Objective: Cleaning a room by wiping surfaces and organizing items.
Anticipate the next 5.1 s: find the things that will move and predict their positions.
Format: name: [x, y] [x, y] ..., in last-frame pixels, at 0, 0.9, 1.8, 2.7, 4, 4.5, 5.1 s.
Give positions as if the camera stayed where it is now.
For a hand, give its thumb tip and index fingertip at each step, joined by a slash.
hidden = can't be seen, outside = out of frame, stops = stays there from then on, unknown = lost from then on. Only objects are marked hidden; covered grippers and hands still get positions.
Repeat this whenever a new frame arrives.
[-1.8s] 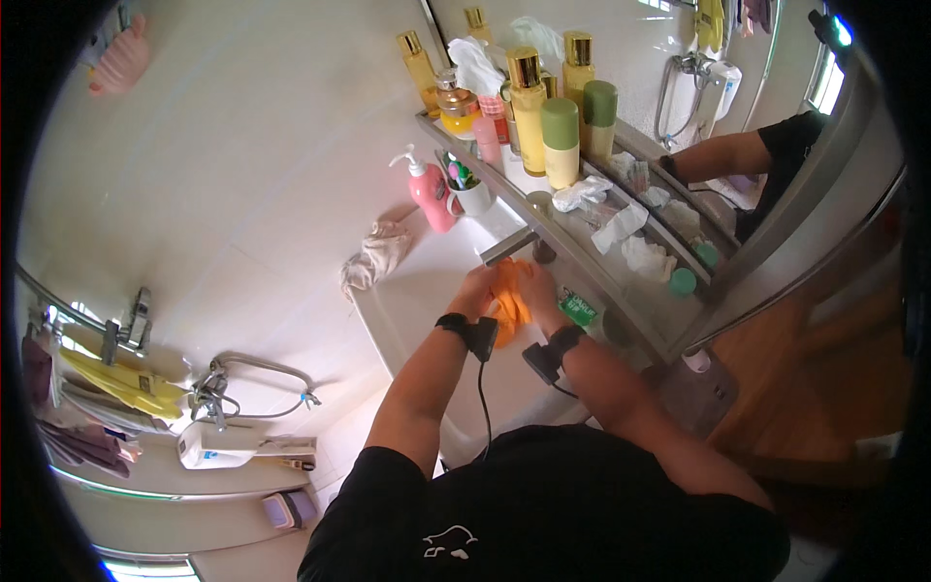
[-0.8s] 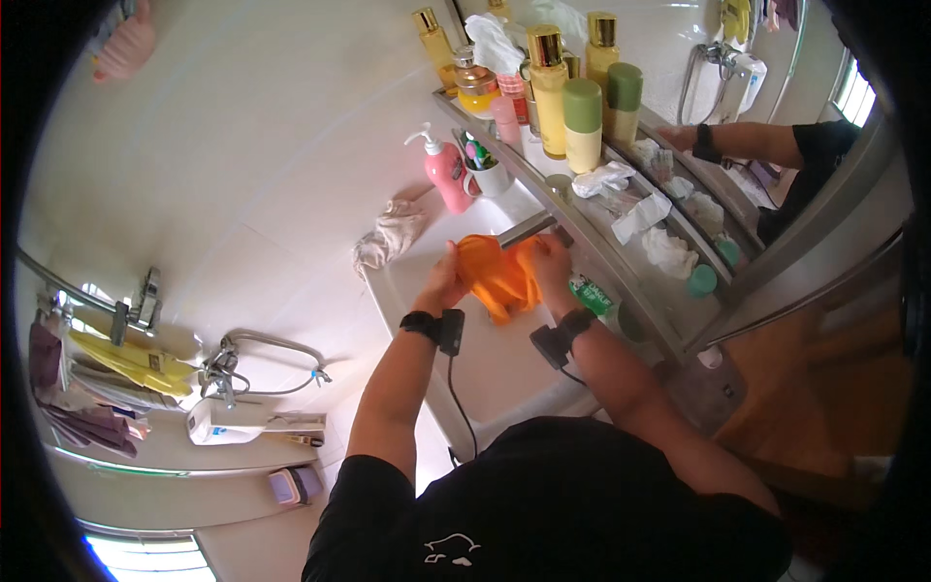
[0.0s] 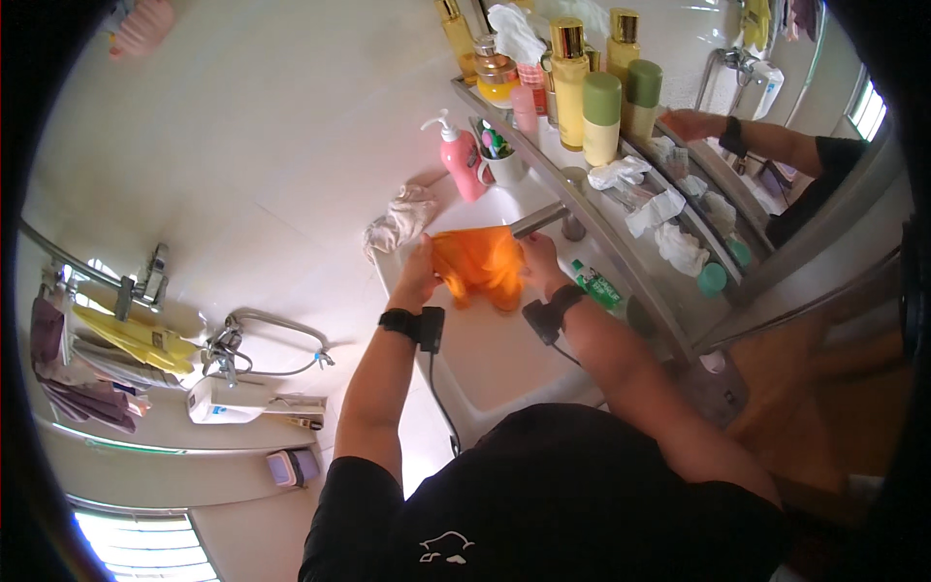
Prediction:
orange cloth: [479, 263] [518, 281] [496, 266] [493, 328] hidden [473, 323] [468, 371]
left hand: [425, 233]/[444, 240] [507, 234]/[513, 235] [482, 252]/[496, 250] [485, 301]/[488, 294] [530, 355]/[540, 341] [448, 316]/[460, 318] [466, 351]/[474, 366]
right hand: [512, 232]/[510, 244] [551, 239]/[562, 206] [534, 274]/[516, 291] [512, 303]/[496, 318] [522, 289]/[504, 313] [481, 268]/[475, 297] [449, 340]/[457, 346]

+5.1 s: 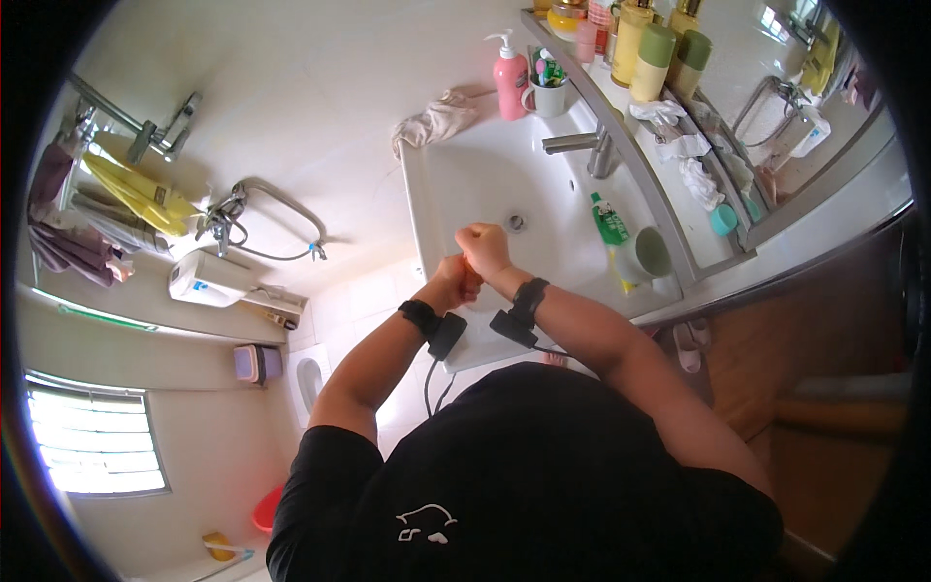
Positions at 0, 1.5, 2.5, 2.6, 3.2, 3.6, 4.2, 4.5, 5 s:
orange cloth: [468, 271] [447, 267] [744, 369] [752, 367] [807, 375] [830, 400] [845, 413] [835, 447] [792, 553]
left hand: [470, 253]/[475, 268] [439, 235]/[459, 260] [770, 344]/[770, 335] [779, 332]/[776, 323] [837, 369]/[832, 375] [841, 386]/[834, 387] [862, 394]/[853, 404] [855, 437]/[850, 438] [816, 533]/[807, 543]
right hand: [460, 232]/[465, 242] [452, 242]/[451, 234] [745, 390]/[742, 377] [758, 394]/[756, 383] [797, 382]/[796, 370] [828, 412]/[831, 409] [842, 421]/[844, 415] [826, 462]/[826, 461] [793, 556]/[792, 560]

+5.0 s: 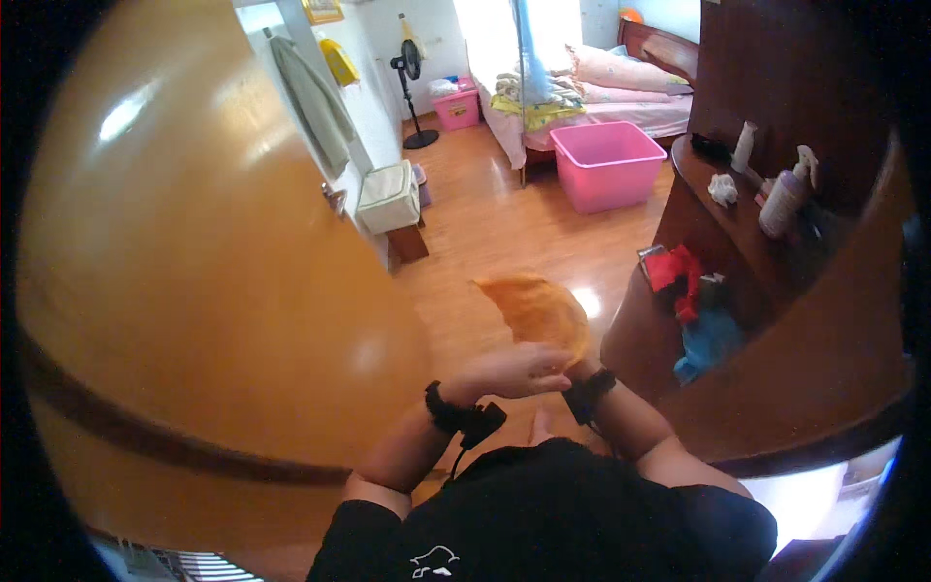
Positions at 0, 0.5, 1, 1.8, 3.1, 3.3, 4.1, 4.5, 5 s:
orange cloth: [538, 311] [472, 199] [523, 158] [654, 84] [661, 196] [738, 232] [765, 290] [754, 271] [717, 124]
purple and white spray bottle: [783, 202] [783, 202] [783, 202] [783, 202] [783, 202] [783, 202] [800, 239] [793, 212] [681, 127]
left hand: [559, 371]/[565, 349] [467, 217]/[470, 205] [477, 162]/[493, 168] [614, 102]/[622, 104] [651, 118]/[655, 128] [653, 127]/[658, 135] [807, 244]/[833, 227] [792, 231]/[824, 187] [667, 153]/[713, 97]
right hand: [540, 305]/[526, 290] [467, 214]/[456, 197] [492, 114]/[467, 118] [663, 87]/[663, 82] [663, 192]/[681, 191] [748, 217]/[772, 228] [759, 281]/[775, 288] [760, 267]/[774, 282] [704, 125]/[729, 125]

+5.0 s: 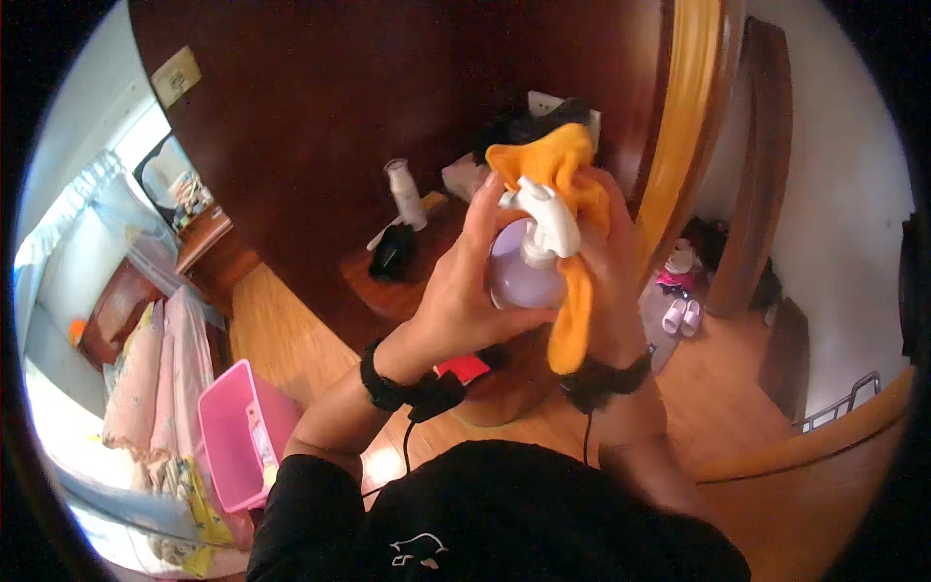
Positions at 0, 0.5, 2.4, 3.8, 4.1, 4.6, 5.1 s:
orange cloth: [560, 189] [312, 345] [197, 309] [172, 231] [173, 233] [169, 259] [168, 269]
purple and white spray bottle: [524, 265] [270, 394] [195, 328] [184, 263] [184, 261] [156, 261] [155, 270]
left hand: [549, 309]/[489, 171] [302, 418]/[205, 323] [202, 341]/[196, 326] [190, 268]/[176, 259] [190, 262]/[178, 259] [158, 257]/[155, 263] [161, 269]/[147, 273]
right hand: [569, 211]/[564, 170] [300, 334]/[303, 286] [182, 300]/[183, 292] [176, 228]/[176, 224] [172, 224]/[172, 226] [162, 253]/[159, 258] [159, 263]/[157, 274]

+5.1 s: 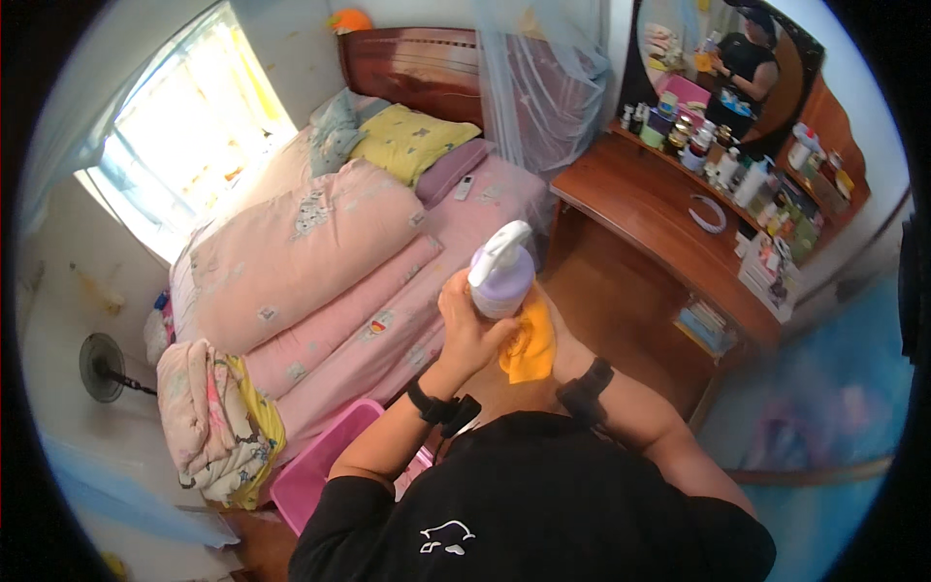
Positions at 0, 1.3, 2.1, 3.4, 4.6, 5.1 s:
orange cloth: [528, 339] [466, 219] [446, 228] [428, 189] [424, 198] [443, 147]
purple and white spray bottle: [500, 284] [375, 206] [401, 198] [336, 167] [338, 172] [333, 216]
left hand: [513, 314]/[467, 266] [335, 185]/[354, 188] [374, 163]/[361, 153] [289, 162]/[274, 159] [275, 171]/[266, 164] [280, 199]/[270, 190]
right hand: [529, 278]/[495, 280] [472, 189]/[449, 206] [420, 202]/[408, 204] [437, 186]/[424, 181] [425, 180]/[410, 192] [478, 102]/[431, 121]

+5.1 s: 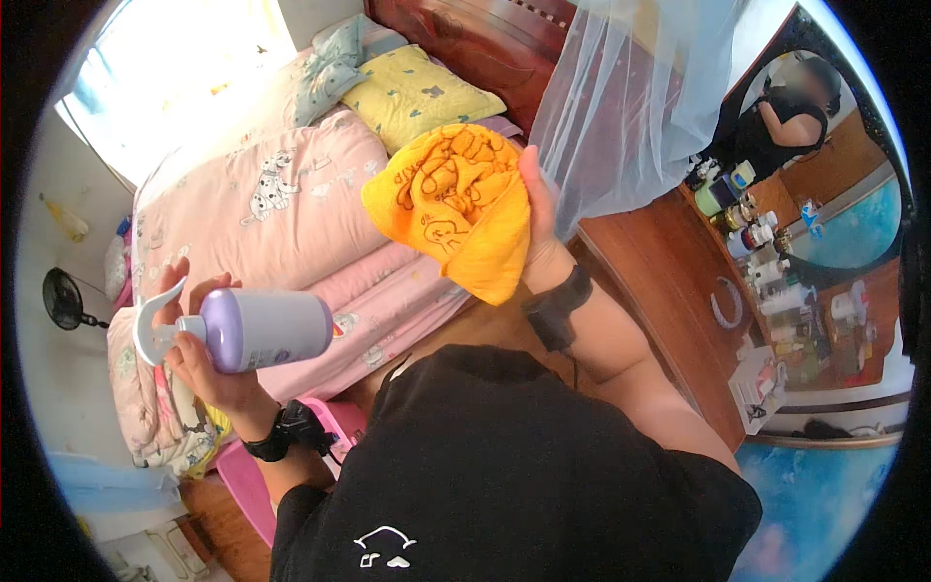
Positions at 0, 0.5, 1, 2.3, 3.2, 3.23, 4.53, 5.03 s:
orange cloth: [454, 204] [458, 202] [517, 276] [505, 297] [537, 348] [540, 352] [639, 473] [657, 506]
purple and white spray bottle: [262, 329] [282, 329] [215, 276] [222, 132] [473, 181] [477, 197] [439, 335] [676, 357]
left hand: [174, 332]/[169, 268] [209, 310]/[219, 258] [171, 238]/[178, 245] [209, 93]/[199, 103] [496, 144]/[488, 136] [501, 163]/[494, 152] [447, 294]/[433, 290] [694, 337]/[696, 317]
right hand: [534, 142]/[445, 146] [547, 142]/[456, 138] [565, 229]/[506, 231] [558, 263]/[503, 253] [593, 342]/[551, 316] [596, 348]/[554, 321] [679, 475]/[656, 448] [681, 524]/[678, 493]

